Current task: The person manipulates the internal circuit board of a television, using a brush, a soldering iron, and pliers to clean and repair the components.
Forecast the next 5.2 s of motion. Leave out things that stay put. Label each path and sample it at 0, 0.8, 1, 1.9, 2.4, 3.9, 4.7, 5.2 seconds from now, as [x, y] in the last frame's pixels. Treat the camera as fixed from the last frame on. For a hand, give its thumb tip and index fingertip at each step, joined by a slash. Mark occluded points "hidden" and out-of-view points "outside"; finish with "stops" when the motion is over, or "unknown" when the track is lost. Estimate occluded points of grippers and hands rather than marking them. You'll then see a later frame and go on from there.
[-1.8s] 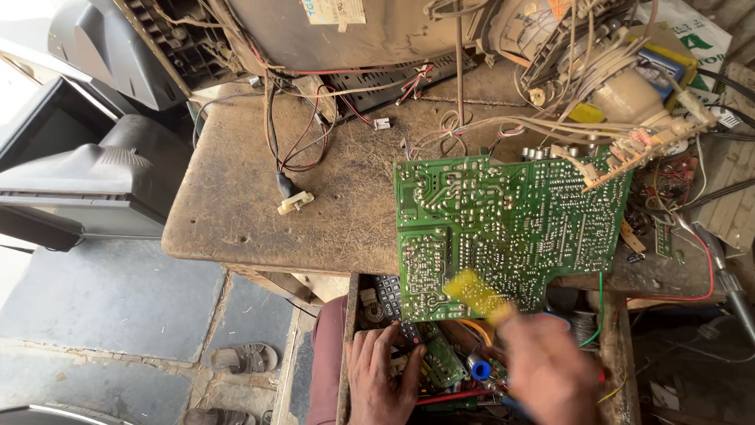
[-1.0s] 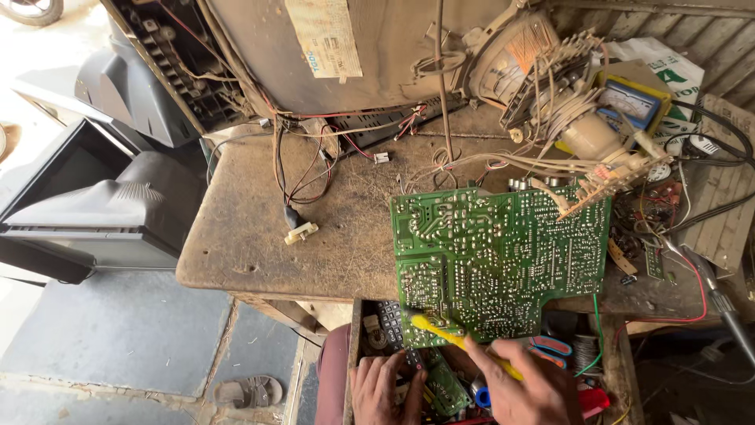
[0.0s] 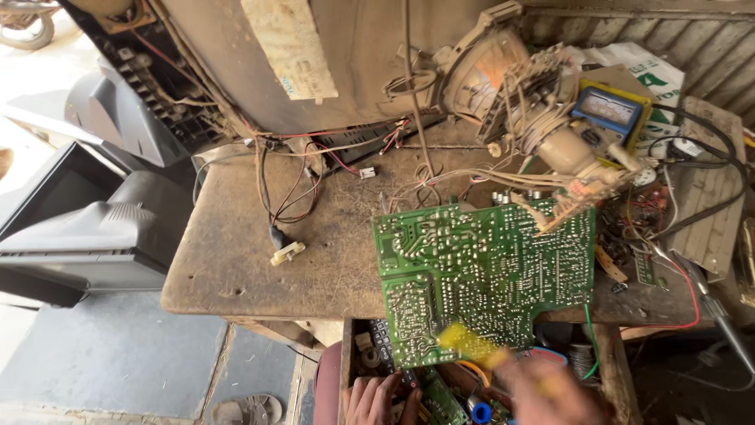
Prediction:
large green TV circuit board: [484, 279] [484, 279] [484, 279] [484, 279] [484, 279] [496, 297] [504, 370] [453, 317]
yellow-handled brush: [490, 354] [547, 330] [519, 335] [527, 352] [487, 377] [527, 406] stops
left hand: [413, 391]/[398, 371] [411, 390]/[398, 372] [409, 388]/[396, 370] [408, 383]/[395, 369] [408, 383]/[395, 369] [398, 375]/[395, 349] [374, 412]/[364, 402] [364, 385]/[361, 359]
right hand: [531, 350]/[527, 327] [537, 351]/[536, 331] [543, 363]/[543, 344] [545, 371]/[540, 353] [532, 384]/[523, 365] [597, 277]/[610, 216] [643, 322]/[700, 300] [553, 255]/[559, 227]

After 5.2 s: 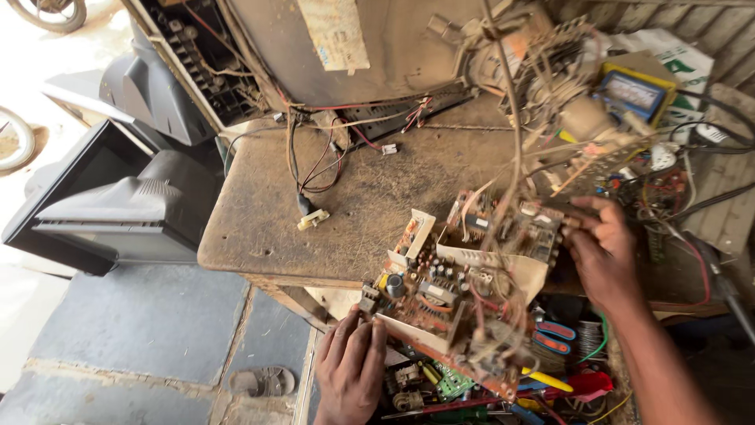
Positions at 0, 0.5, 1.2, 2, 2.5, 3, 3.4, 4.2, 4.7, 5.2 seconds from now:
large green TV circuit board: [470, 281] [472, 260] [470, 258] [491, 268] [490, 269] [484, 268] [478, 271] [471, 268] stops
left hand: [380, 344]/[379, 319] [393, 330]/[392, 313] [406, 325]/[375, 304] [436, 362]/[423, 351] [440, 368]/[436, 370] [440, 364]/[403, 340] [438, 351]/[399, 321] [422, 340]/[419, 282] [446, 342]/[443, 265] [439, 338]/[435, 259]
right hand: [567, 232]/[575, 205] [546, 221]/[549, 184] [542, 196]/[536, 183] [527, 195]/[515, 181] [517, 210]/[515, 182] [532, 203]/[517, 194] [542, 209]/[542, 196] [544, 210]/[547, 194] [539, 211]/[542, 192] [549, 214]/[544, 198]

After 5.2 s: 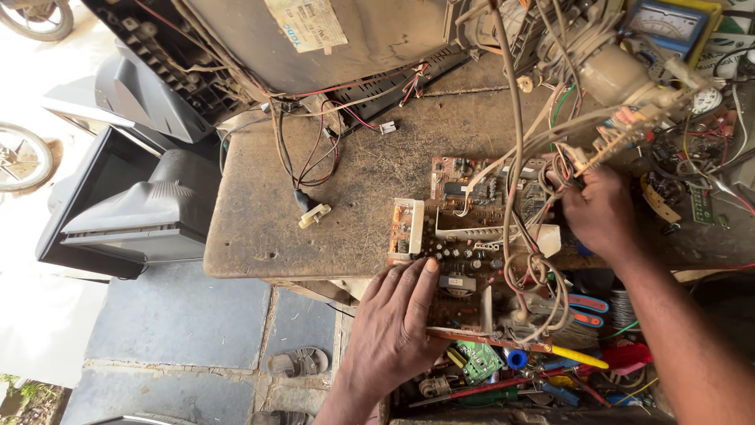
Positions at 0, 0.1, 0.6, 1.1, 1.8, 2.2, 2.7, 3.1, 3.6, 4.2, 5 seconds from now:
large green TV circuit board: [478, 248] [477, 248] [484, 260] [482, 253] [498, 267] [501, 292] [496, 270] [510, 252] [513, 235] [510, 230] [505, 225]
left hand: [447, 337]/[430, 258] [445, 338]/[421, 258] [428, 337]/[391, 265] [423, 330]/[373, 244] [418, 342]/[383, 231] [411, 369]/[397, 251] [417, 312]/[431, 268] [429, 285]/[447, 258] [432, 265]/[454, 251] [422, 262]/[455, 246] [403, 254]/[449, 240]
right hand: [560, 182]/[554, 165] [568, 177]/[560, 162] [594, 176]/[595, 164] [596, 178]/[598, 176] [619, 181]/[630, 170] [649, 180]/[661, 172] [585, 157]/[590, 153] [574, 201]/[619, 149] [541, 321]/[553, 214] [545, 321]/[554, 207] [557, 302]/[601, 219]

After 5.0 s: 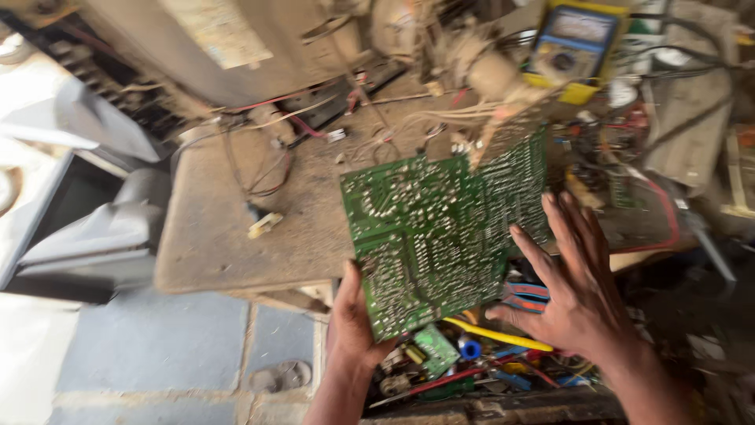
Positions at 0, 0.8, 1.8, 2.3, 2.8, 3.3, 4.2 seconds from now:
large green TV circuit board: [446, 231] [460, 239] [468, 241] stops
soldering iron: [696, 228] [730, 239] [589, 318] [579, 317] [580, 310] [578, 311] [575, 316]
left hand: [347, 263]/[396, 247] [365, 262]/[413, 251] [371, 264]/[419, 253] [372, 265]/[418, 254] [374, 267]/[419, 254] [376, 269]/[414, 253] [374, 266]/[420, 256]
right hand: [494, 305]/[524, 223] [737, 281]/[747, 274] [644, 339]/[636, 322] [631, 339]/[624, 325] [625, 326]/[618, 307] [624, 327]/[617, 307] [629, 336]/[617, 320]

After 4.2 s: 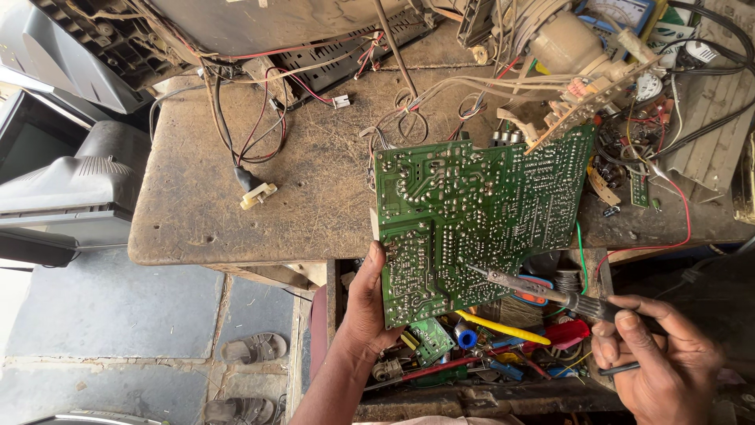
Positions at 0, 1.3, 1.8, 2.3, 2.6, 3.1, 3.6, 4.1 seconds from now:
right hand: [625, 322]/[615, 306] [614, 307]/[607, 287] [610, 309]/[604, 289] [615, 313]/[600, 299] [624, 315]/[610, 301] [621, 318]/[609, 301] [622, 317]/[609, 305] [615, 314]/[606, 295]

